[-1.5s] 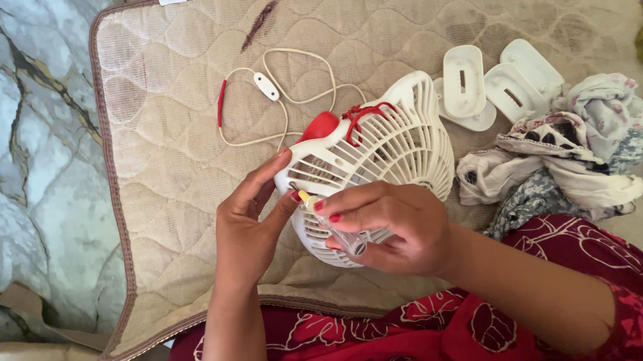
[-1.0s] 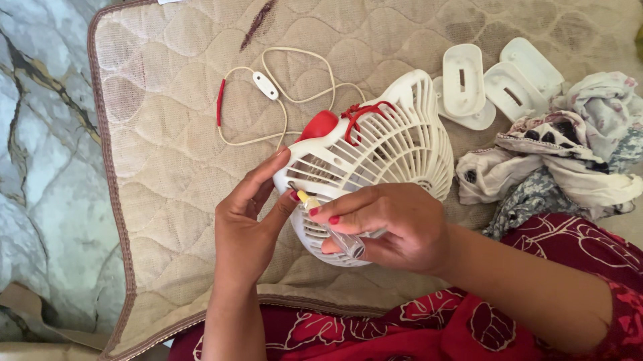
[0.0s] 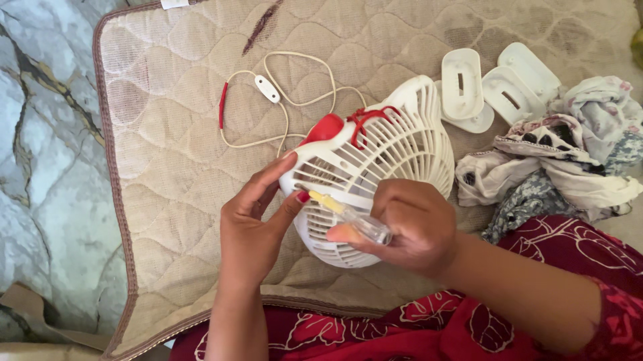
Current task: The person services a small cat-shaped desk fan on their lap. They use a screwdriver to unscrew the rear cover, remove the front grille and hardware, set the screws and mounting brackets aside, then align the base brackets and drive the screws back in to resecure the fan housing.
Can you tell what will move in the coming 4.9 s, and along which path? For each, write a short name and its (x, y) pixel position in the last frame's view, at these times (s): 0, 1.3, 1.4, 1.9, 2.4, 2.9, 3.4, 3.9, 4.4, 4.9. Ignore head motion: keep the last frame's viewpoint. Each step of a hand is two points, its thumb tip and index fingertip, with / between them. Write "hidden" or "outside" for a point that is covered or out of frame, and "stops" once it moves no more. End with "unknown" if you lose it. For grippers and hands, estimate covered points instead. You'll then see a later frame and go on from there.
white cat-shaped desk fan: (370, 168) (326, 202) (326, 218) (319, 223) (312, 222) (327, 219) (325, 227) (312, 195) (310, 192) (309, 180)
clear screwdriver with yellow neck: (347, 214) (420, 82) (415, 101) (329, 93) (298, 106) (312, 112) (335, 68) (357, 252) (344, 225) (389, 175)
left hand: (306, 198)/(293, 158) (242, 193)/(250, 147) (240, 206)/(256, 156) (244, 227)/(263, 163) (232, 219)/(253, 162) (243, 209)/(266, 159) (243, 209)/(264, 161) (214, 155)/(244, 144) (201, 159)/(241, 161) (250, 206)/(239, 149)
right hand: (333, 248)/(380, 234) (406, 90)/(412, 90) (405, 114)/(405, 114) (317, 113)/(314, 101) (285, 121)/(279, 109) (303, 117)/(299, 109) (310, 84)/(311, 74) (355, 251)/(317, 236) (314, 229)/(304, 214) (354, 181)/(345, 169)

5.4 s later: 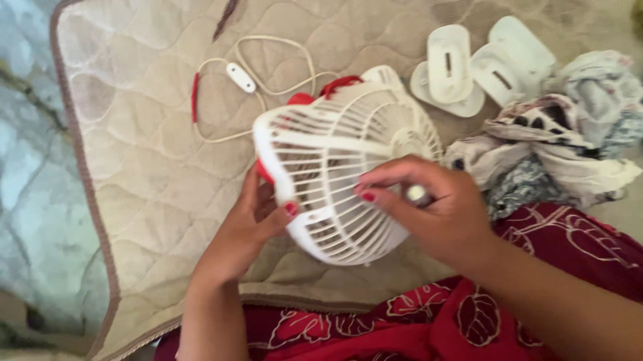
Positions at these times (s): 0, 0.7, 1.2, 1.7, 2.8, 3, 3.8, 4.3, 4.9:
white cat-shaped desk fan: (347, 168) (355, 165) (362, 164) (362, 164) (354, 160) (357, 160) (361, 161) (363, 160) (366, 158)
clear screwdriver with yellow neck: (417, 196) (397, 220) (387, 222) (389, 218) (360, 222) (355, 224) (362, 221) (364, 218) (371, 218)
small metal screw: hidden hidden (336, 215) (334, 217) (298, 212) (301, 213) (309, 212) (315, 211) (318, 208)
left hand: (293, 206)/(271, 151) (315, 221)/(283, 146) (323, 226)/(291, 149) (321, 229)/(292, 149) (289, 211)/(274, 141) (292, 213)/(277, 143) (294, 220)/(280, 145) (300, 220)/(282, 143) (303, 218)/(284, 140)
right hand: (376, 198)/(368, 183) (357, 215)/(347, 199) (354, 229)/(340, 209) (349, 228)/(344, 206) (363, 238)/(367, 207) (357, 240)/(361, 210) (365, 237)/(362, 208) (360, 234)/(368, 209) (379, 240)/(381, 213)

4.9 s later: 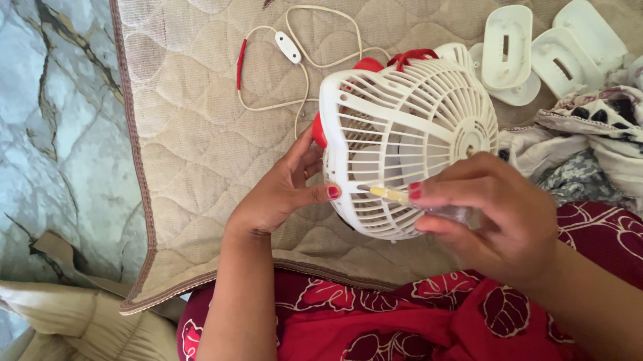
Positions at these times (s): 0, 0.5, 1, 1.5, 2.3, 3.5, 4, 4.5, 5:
clear screwdriver with yellow neck: (414, 201) (418, 203) (424, 197) (422, 197) (422, 202) (421, 190) (420, 188) (422, 191) (414, 191)
right hand: (419, 224)/(426, 196) (448, 223)/(429, 199) (445, 223)/(488, 185) (448, 234)/(452, 196) (449, 246)/(457, 197) (472, 225)/(469, 172) (466, 219)/(478, 181) (450, 221)/(466, 188) (455, 237)/(439, 213)

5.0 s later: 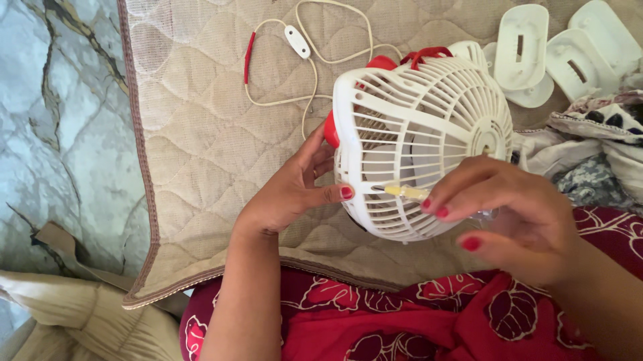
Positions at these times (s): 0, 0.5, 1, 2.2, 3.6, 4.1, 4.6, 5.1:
right hand: (468, 244)/(454, 220) (452, 223)/(463, 187) (453, 229)/(449, 212) (460, 222)/(450, 198) (444, 230)/(454, 194) (442, 231)/(452, 195) (464, 222)/(453, 201) (455, 221)/(448, 200)

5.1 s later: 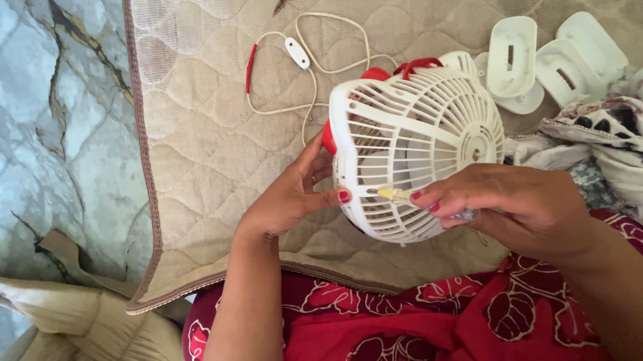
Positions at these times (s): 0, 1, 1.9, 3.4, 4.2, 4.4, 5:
white cat-shaped desk fan: (415, 150) (413, 149) (413, 156) (390, 149) (389, 171) (394, 166) (384, 157)
clear screwdriver with yellow neck: (417, 201) (422, 199) (409, 224) (507, 102) (519, 103) (510, 100) (502, 104)
left hand: (349, 203)/(337, 124) (352, 200)/(333, 123) (360, 213)/(337, 125) (286, 131)/(311, 131) (273, 127)/(309, 134) (285, 126)/(313, 130) (286, 131)/(297, 129)
right hand: (450, 223)/(443, 203) (435, 220)/(432, 193) (416, 245)/(424, 223) (481, 104)/(473, 99) (498, 90)/(480, 95) (489, 87)/(476, 100) (476, 98)/(467, 92)

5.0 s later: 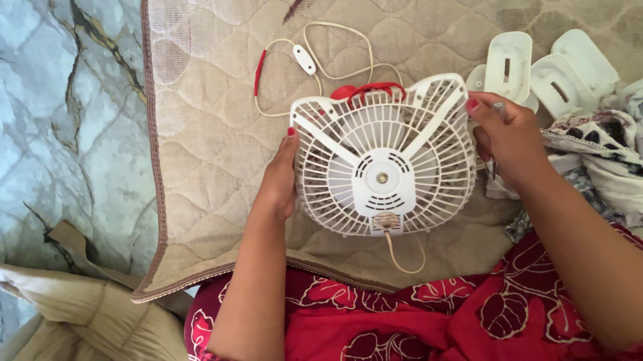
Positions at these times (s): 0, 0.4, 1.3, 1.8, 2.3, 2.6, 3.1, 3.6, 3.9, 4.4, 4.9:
white cat-shaped desk fan: (384, 160) (384, 154) (386, 153) (400, 220) (401, 218) (398, 204) (383, 166) (386, 153) (394, 156) (387, 155) (384, 154)
clear screwdriver with yellow neck: (497, 112) (492, 116) (496, 113) (520, 132) (386, 104) (389, 97) (565, 114) (520, 210) (496, 216) (479, 232) (476, 238)
left hand: (291, 132)/(302, 132) (291, 136)/(302, 134) (289, 128)/(311, 131) (325, 191)/(339, 159) (328, 183)/(340, 155) (321, 159)/(337, 146) (294, 125)/(307, 130) (302, 125)/(290, 116) (343, 144)/(331, 109) (391, 170)/(384, 127) (392, 170)/(382, 126)
right hand: (473, 106)/(464, 100) (466, 107)/(459, 100) (472, 106)/(465, 103) (492, 157)/(483, 155) (374, 105)/(366, 99) (376, 96)/(375, 92) (509, 118)/(512, 101) (480, 218)/(477, 205) (458, 224)/(457, 213) (447, 228)/(443, 214) (441, 230)/(439, 216)

